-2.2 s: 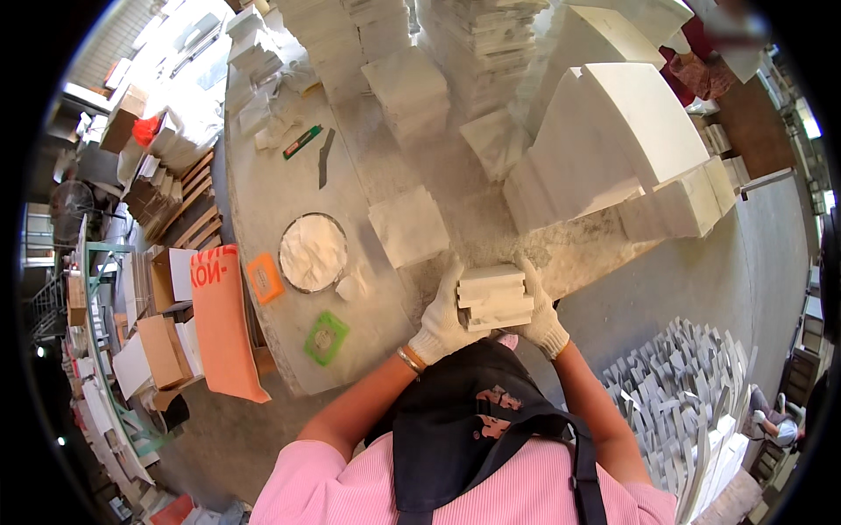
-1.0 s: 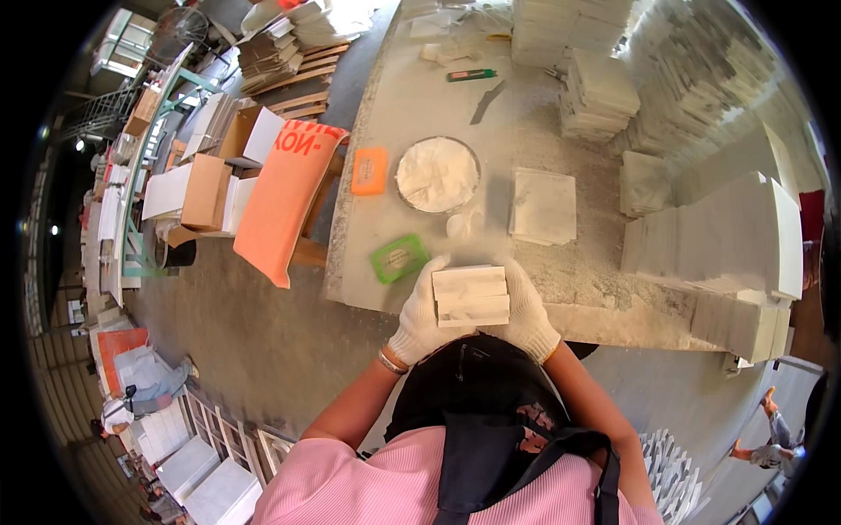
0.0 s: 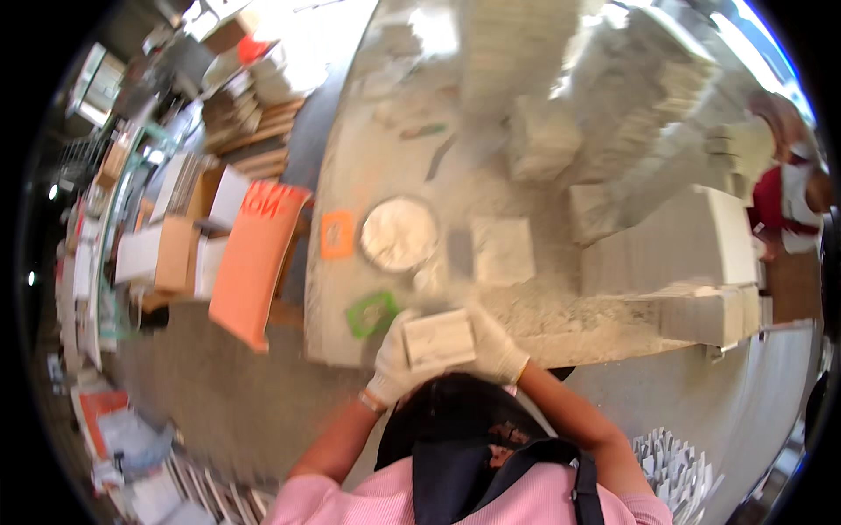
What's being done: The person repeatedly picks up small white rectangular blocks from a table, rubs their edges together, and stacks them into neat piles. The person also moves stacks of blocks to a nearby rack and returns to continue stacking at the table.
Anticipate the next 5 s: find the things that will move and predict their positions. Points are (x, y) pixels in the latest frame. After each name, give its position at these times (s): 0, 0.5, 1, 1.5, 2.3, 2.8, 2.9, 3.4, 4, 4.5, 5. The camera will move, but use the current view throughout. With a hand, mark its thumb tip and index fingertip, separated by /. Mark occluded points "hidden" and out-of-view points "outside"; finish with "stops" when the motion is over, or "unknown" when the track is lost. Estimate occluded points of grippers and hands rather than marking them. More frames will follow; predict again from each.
small stack of white marble tiles: (439, 340) (553, 360) (727, 393) (767, 342) (732, 230) (708, 220) (708, 219) (704, 217) (712, 219) stops
left hand: (441, 368)/(409, 315) (531, 396)/(535, 339) (610, 367)/(599, 318) (570, 335)/(566, 309) (573, 338)/(568, 315) (570, 339)/(564, 316) (569, 338)/(563, 315) (566, 340)/(559, 316) (566, 338)/(560, 312) stops
right hand: (443, 367)/(447, 319) (545, 405)/(569, 338) (728, 411)/(721, 358) (775, 357)/(762, 330) (735, 223)/(718, 216) (712, 210)/(696, 208) (711, 210)/(695, 208) (708, 208)/(693, 211) (726, 214)/(719, 226) (742, 380)/(726, 377) (657, 398)/(649, 391)

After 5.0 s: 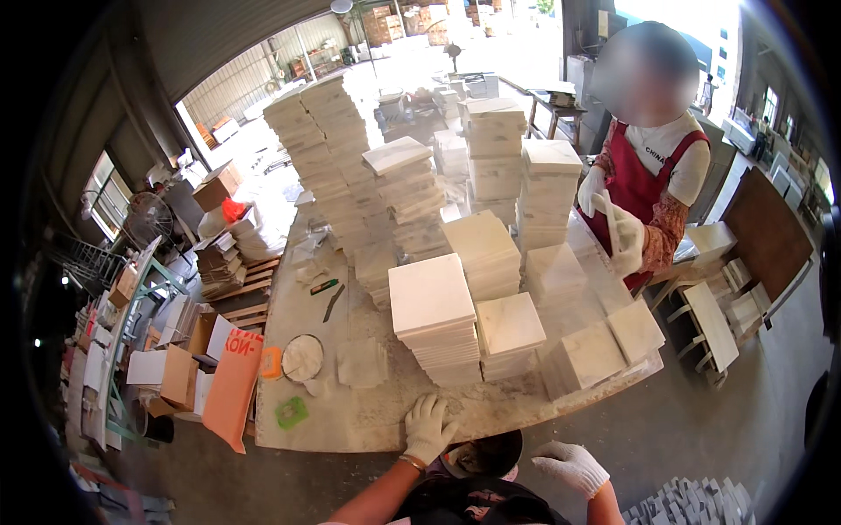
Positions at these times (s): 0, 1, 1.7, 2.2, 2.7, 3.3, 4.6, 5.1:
left hand: (456, 424)/(445, 401) (449, 417)/(441, 394) (444, 423)/(438, 397) (436, 425)/(431, 403) (442, 425)/(433, 402) stops
right hand: (537, 462)/(538, 458) (621, 430)/(624, 427) (652, 362)/(652, 365) (653, 358)/(652, 364) stops

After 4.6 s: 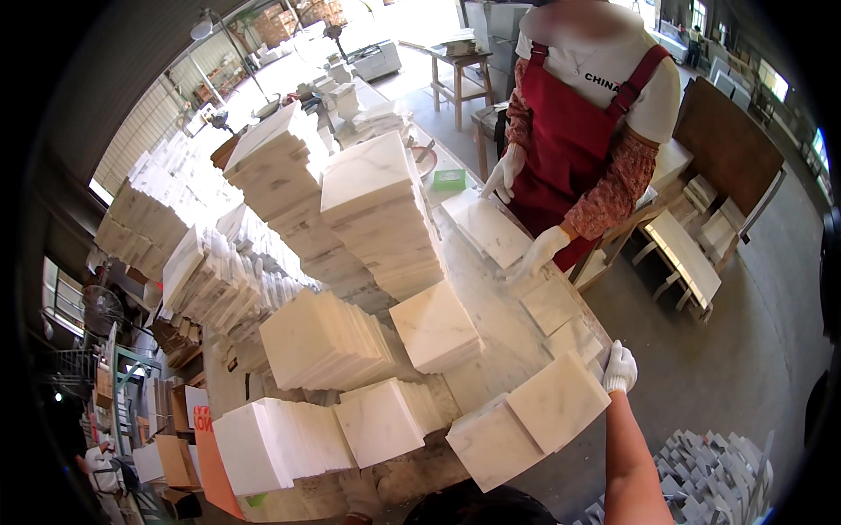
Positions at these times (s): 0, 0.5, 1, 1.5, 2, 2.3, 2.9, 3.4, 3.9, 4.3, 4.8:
left hand: (388, 483)/(371, 461) (388, 483)/(371, 460) (389, 482)/(372, 460) (388, 478)/(374, 458) (399, 462)/(385, 441) (392, 472)/(376, 452) (350, 494)/(348, 477) (224, 345)/(259, 351) (280, 293)/(313, 308) (293, 272)/(322, 275) (287, 285)/(313, 285)
right hand: (618, 342)/(616, 353) (619, 342)/(616, 354) (619, 341)/(616, 354) (617, 340)/(614, 351) (645, 324)/(638, 322) (638, 383)/(630, 385) (576, 509)/(565, 513) (325, 317)/(348, 292) (329, 260)/(363, 260) (312, 271)/(341, 267) (332, 258)/(360, 249)

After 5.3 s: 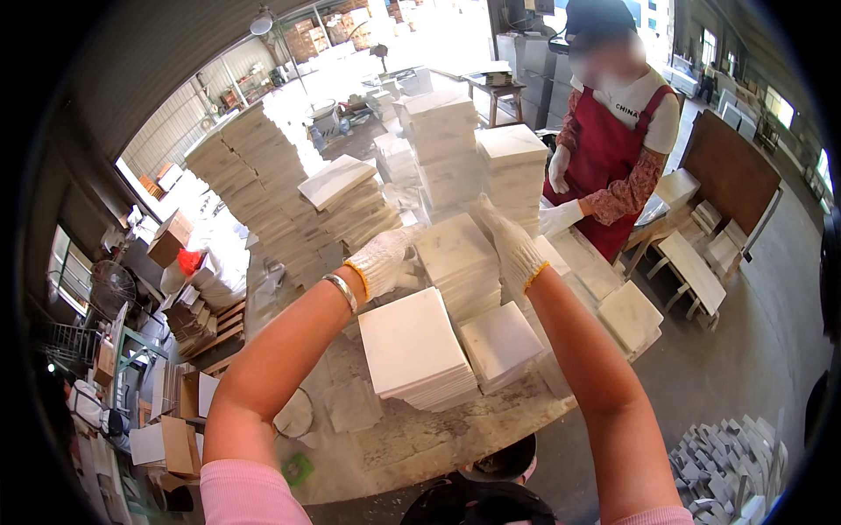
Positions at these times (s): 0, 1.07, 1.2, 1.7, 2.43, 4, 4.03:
single square white marble tile: (352, 404) (352, 404) (352, 404) (348, 404) (330, 408) (685, 371) (685, 368)
left hand: (424, 223)/(427, 235) (349, 406)/(339, 405) (354, 407)/(348, 401) (355, 406)/(352, 396) (341, 421)/(336, 405) (483, 445)/(470, 436) (480, 444)/(468, 436)
right hand: (484, 196)/(477, 210) (374, 388)/(385, 376) (369, 389)/(375, 378) (363, 393)/(365, 380) (361, 425)/(373, 388) (712, 362)/(681, 357) (715, 358)/(682, 354)

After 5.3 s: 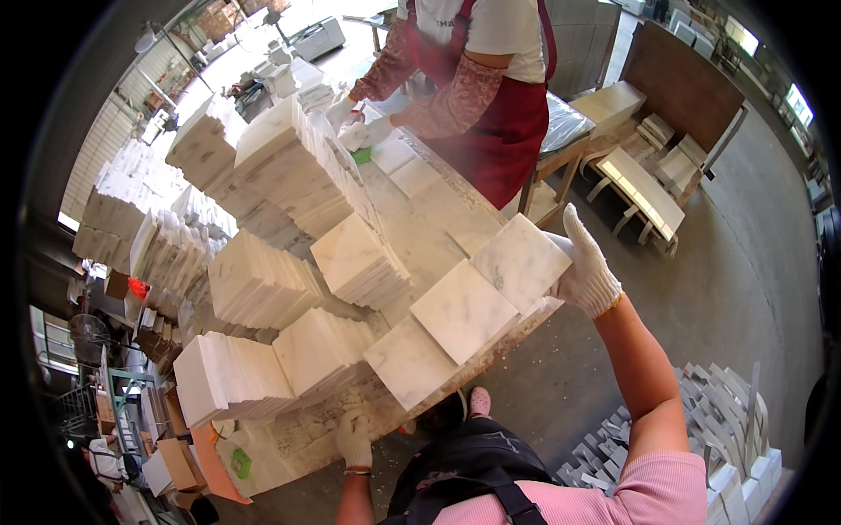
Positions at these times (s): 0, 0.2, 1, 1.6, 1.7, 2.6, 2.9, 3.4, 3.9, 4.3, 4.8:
single square white marble tile: (530, 276) (521, 263) (521, 263) (522, 263) (524, 263) (523, 257) (523, 260) (572, 226) (585, 281) (576, 330) (514, 416)

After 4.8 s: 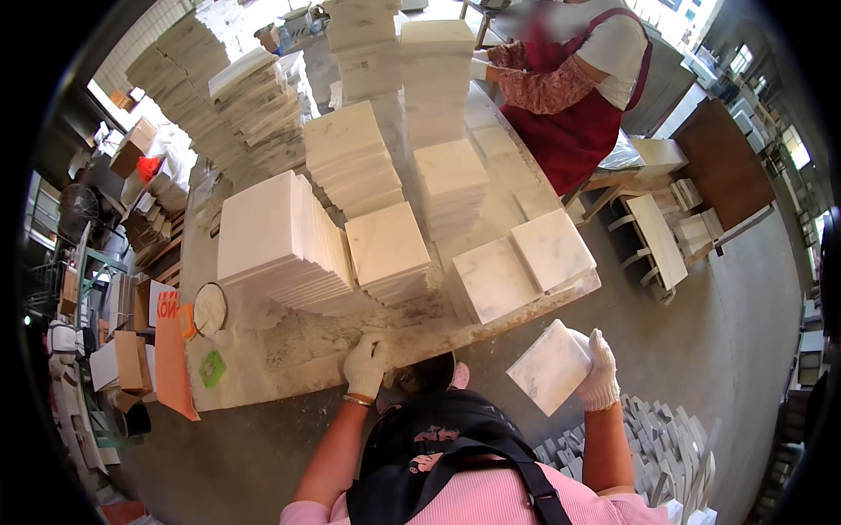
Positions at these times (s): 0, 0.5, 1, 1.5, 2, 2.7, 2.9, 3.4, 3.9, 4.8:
single square white marble tile: (551, 367) (386, 405) (286, 423) (264, 431) (211, 419) (172, 371) (163, 349) (161, 339) (176, 291) (185, 282)
left hand: (383, 343)/(380, 336) (329, 395)/(369, 390) (270, 440)/(280, 418) (258, 445)/(262, 426) (208, 434)/(221, 429) (164, 381)/(172, 375) (154, 359)/(163, 355) (150, 350)/(167, 338) (162, 295)/(184, 284) (175, 284)/(194, 283)
right hand: (598, 330)/(555, 330) (413, 380)/(395, 375) (310, 383)/(301, 385) (271, 427)/(275, 419) (217, 425)/(222, 417) (238, 413)/(246, 410) (239, 413)/(247, 409) (244, 343)/(273, 328) (264, 323)/(301, 292) (161, 304)/(176, 288)

